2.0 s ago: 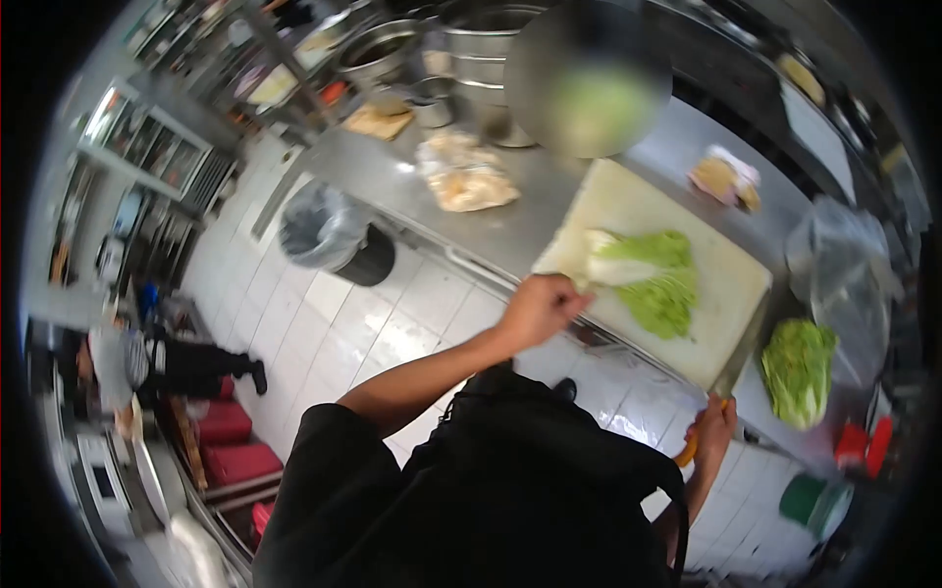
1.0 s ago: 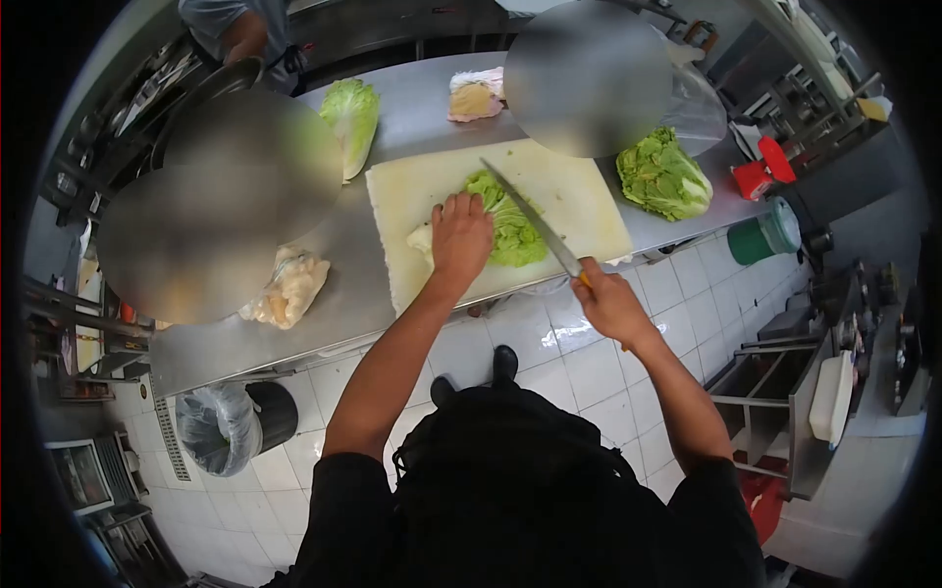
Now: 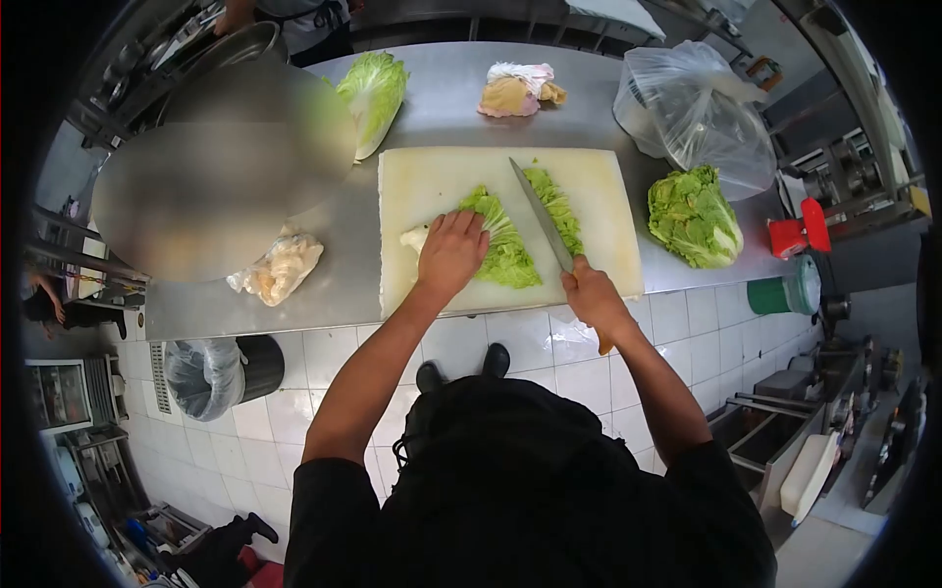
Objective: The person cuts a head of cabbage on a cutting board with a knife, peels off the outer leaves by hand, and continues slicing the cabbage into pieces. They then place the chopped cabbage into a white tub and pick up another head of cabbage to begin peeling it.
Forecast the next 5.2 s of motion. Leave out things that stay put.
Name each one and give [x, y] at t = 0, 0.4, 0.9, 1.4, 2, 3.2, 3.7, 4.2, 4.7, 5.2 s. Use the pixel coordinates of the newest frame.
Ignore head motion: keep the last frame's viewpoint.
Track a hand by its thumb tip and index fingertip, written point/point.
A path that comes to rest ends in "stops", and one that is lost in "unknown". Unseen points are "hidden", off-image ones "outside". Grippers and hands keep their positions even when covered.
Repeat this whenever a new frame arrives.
long knife with orange handle: [556, 245] [532, 273] [528, 248] [514, 283] [493, 247] [506, 301] [493, 283] [553, 262] [499, 229] [504, 231]
small leafy napa cabbage piece: [478, 244] [472, 244] [465, 247] [455, 243] [452, 243] [446, 251] [448, 247] [458, 268] [426, 294] [171, 399]
left hand: [485, 235]/[480, 220] [473, 236]/[467, 220] [473, 238]/[468, 224] [451, 238]/[445, 222] [454, 239]/[449, 225] [441, 240]/[439, 227] [447, 235]/[441, 221] [479, 286]/[468, 240] [418, 320]/[412, 282] [183, 397]/[162, 407]
right hand: [566, 276]/[575, 273] [551, 308]/[562, 305] [535, 278]/[545, 274] [534, 320]/[547, 314] [510, 280]/[518, 275] [535, 349]/[544, 343] [520, 329]/[525, 320] [566, 300]/[569, 302] [518, 278]/[528, 255] [517, 276]/[527, 250]

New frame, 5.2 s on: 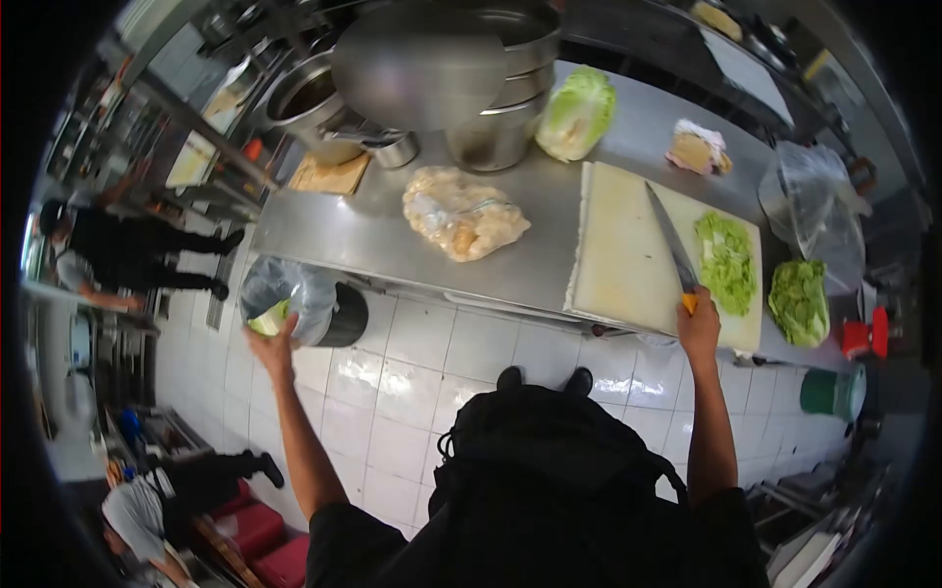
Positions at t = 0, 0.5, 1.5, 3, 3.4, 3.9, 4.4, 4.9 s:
long knife with orange handle: [683, 268] [683, 289] [697, 290] [742, 339] [739, 328] [723, 295] [691, 314] [729, 318]
pale green napa cabbage head: [575, 115] [573, 115] [563, 112] [646, 228] [643, 228] [635, 237] stops
left hand: [290, 320]/[255, 321] [608, 167]/[570, 116] [603, 119]/[572, 111] [666, 260]/[679, 198] [669, 256]/[665, 208] [668, 257]/[667, 213] [671, 260]/[672, 215] [662, 266]/[673, 214]
right hand: [683, 307]/[696, 288] [680, 329]/[686, 321] [695, 325]/[700, 315] [733, 392]/[735, 388] [737, 375]/[740, 375] [720, 333]/[725, 333] [683, 349]/[690, 345] [727, 360]/[727, 361]

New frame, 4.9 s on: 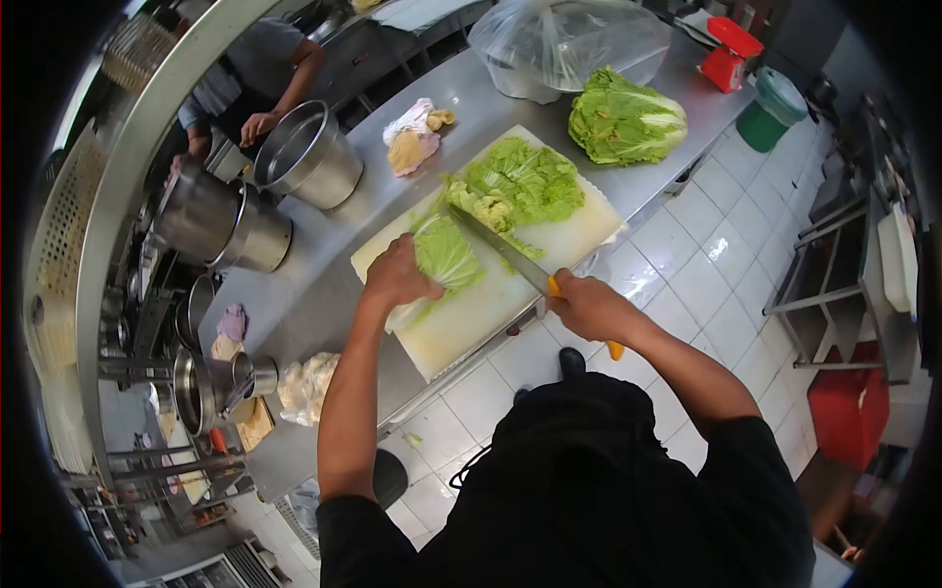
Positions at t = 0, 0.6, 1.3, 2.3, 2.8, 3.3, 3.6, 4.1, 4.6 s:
long knife with orange handle: [523, 266] [506, 281] [493, 289] [483, 277] [481, 262] [473, 285] [465, 302] [471, 297] [473, 295]
pale green napa cabbage head: [430, 265] [423, 285] [432, 282] [423, 279] [428, 283] [423, 287] stops
left hand: [435, 294]/[410, 241] [444, 304]/[427, 261] [446, 331]/[398, 257] [436, 315]/[404, 269] [441, 320]/[401, 262] [438, 330]/[386, 276] [433, 327]/[392, 279] stops
right hand: [557, 302]/[568, 293] [552, 324]/[567, 307] [532, 329]/[550, 314] [517, 318]/[531, 303] [508, 294]/[517, 282] [517, 328]/[536, 314] [505, 347]/[527, 335] [480, 321]/[492, 305] [491, 321]/[502, 304]

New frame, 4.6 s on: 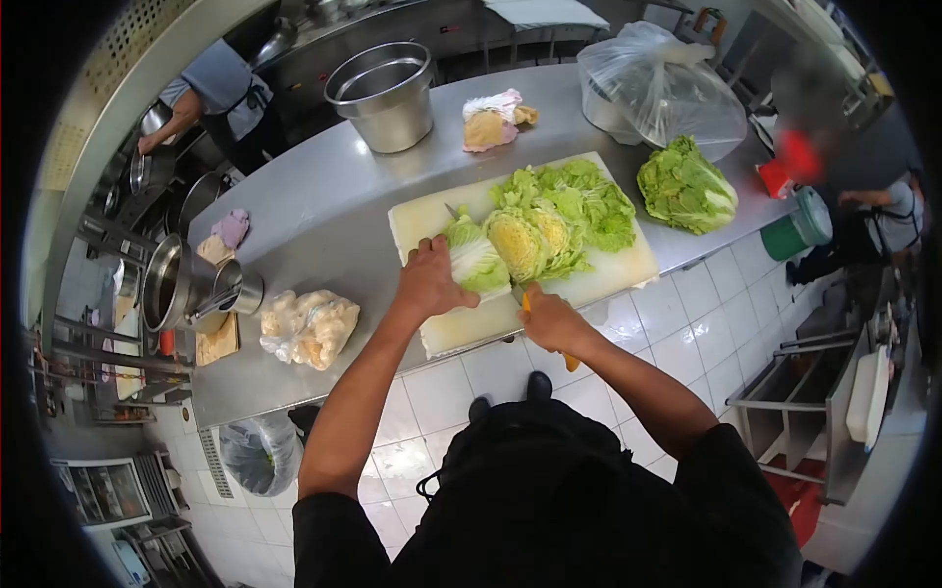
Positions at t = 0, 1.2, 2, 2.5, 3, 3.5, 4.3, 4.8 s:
long knife with orange handle: [514, 288] [518, 297] [526, 326] [526, 289] [508, 302] [484, 299] [492, 290] [498, 307]
pale green napa cabbage head: [465, 265] [453, 268] [456, 264] [456, 266] [448, 269] [448, 271] [438, 276] [437, 280]
left hand: [469, 301]/[439, 242] [460, 306]/[432, 250] [461, 300]/[431, 248] [459, 303]/[428, 251] [459, 306]/[429, 254] [458, 301]/[429, 246] [457, 297]/[418, 255] [441, 274]/[424, 261]
right hand: [524, 319]/[537, 307] [548, 352]/[570, 341] [546, 371]/[562, 359] [548, 341]/[568, 326] [534, 355]/[558, 343] [484, 324]/[501, 311] [516, 337]/[538, 323] [527, 359]/[551, 345]

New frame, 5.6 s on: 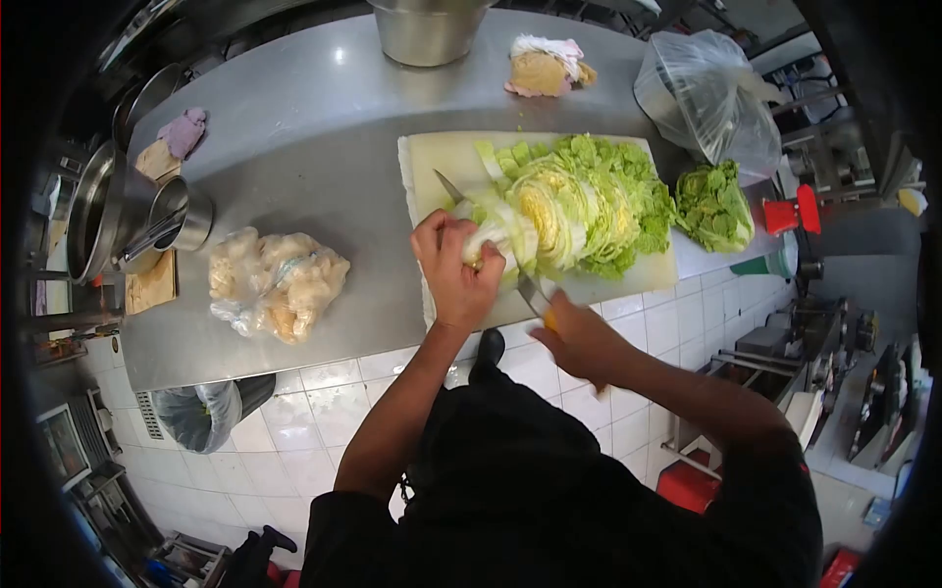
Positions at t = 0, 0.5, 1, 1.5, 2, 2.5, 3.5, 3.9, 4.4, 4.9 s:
long knife with orange handle: [528, 288] [528, 309] [537, 266] [565, 282] [540, 296] [523, 293] [496, 276] [592, 298] [659, 310] [615, 309]
pale green napa cabbage head: [478, 241] [474, 249] [479, 244] [483, 247] [464, 248] [485, 250] [377, 253] [380, 233] stops
pale cabbage stem chunk: hidden hidden hidden hidden hidden hidden hidden [505, 284] [526, 275] [494, 257]
left hand: [483, 247]/[472, 225] [478, 249]/[467, 232] [485, 255]/[490, 219] [481, 248]/[463, 236] [464, 236]/[457, 239] [476, 238]/[467, 244] [408, 254]/[369, 234] [397, 255]/[396, 211] [541, 280]/[518, 235] [469, 254]/[440, 215]
right hand: [536, 338]/[557, 316] [532, 350]/[552, 332] [550, 316]/[563, 303] [580, 344]/[594, 328] [552, 359]/[570, 337] [529, 340]/[542, 320] [497, 323]/[513, 302] [578, 328]/[589, 328] [643, 352]/[648, 359] [614, 368]/[624, 369]

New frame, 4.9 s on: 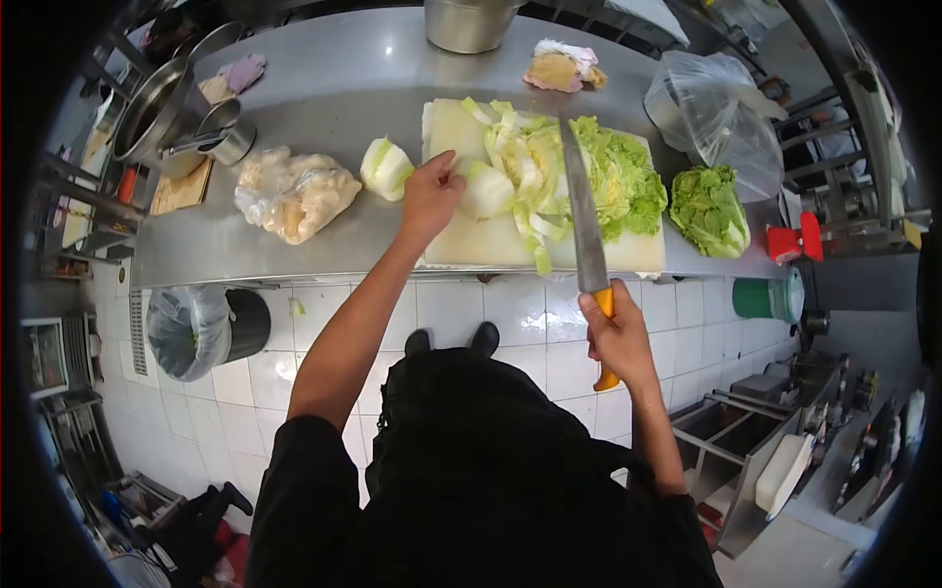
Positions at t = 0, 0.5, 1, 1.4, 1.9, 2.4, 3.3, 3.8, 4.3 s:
long knife with orange handle: [587, 243] [546, 245] [540, 250] [533, 238] [522, 227] [490, 192] [483, 191] [494, 184] [497, 190]
pale cabbage stem chunk: [484, 190] [486, 190] [479, 186] [473, 184] [473, 190] [446, 194] [459, 186] [468, 173] hidden
left hand: [464, 188]/[446, 156] [482, 205]/[471, 174] [483, 195]/[473, 174] [482, 193]/[471, 170] [480, 195]/[470, 171] [458, 198]/[449, 181] [471, 192]/[465, 182] [474, 186]/[461, 164] [469, 204]/[450, 169]
right hand: [583, 300]/[594, 308] [562, 294]/[573, 293] [554, 294]/[570, 293] [543, 282]/[562, 281] [527, 259]/[543, 261] [495, 226]/[513, 223] [489, 223]/[505, 217] stops

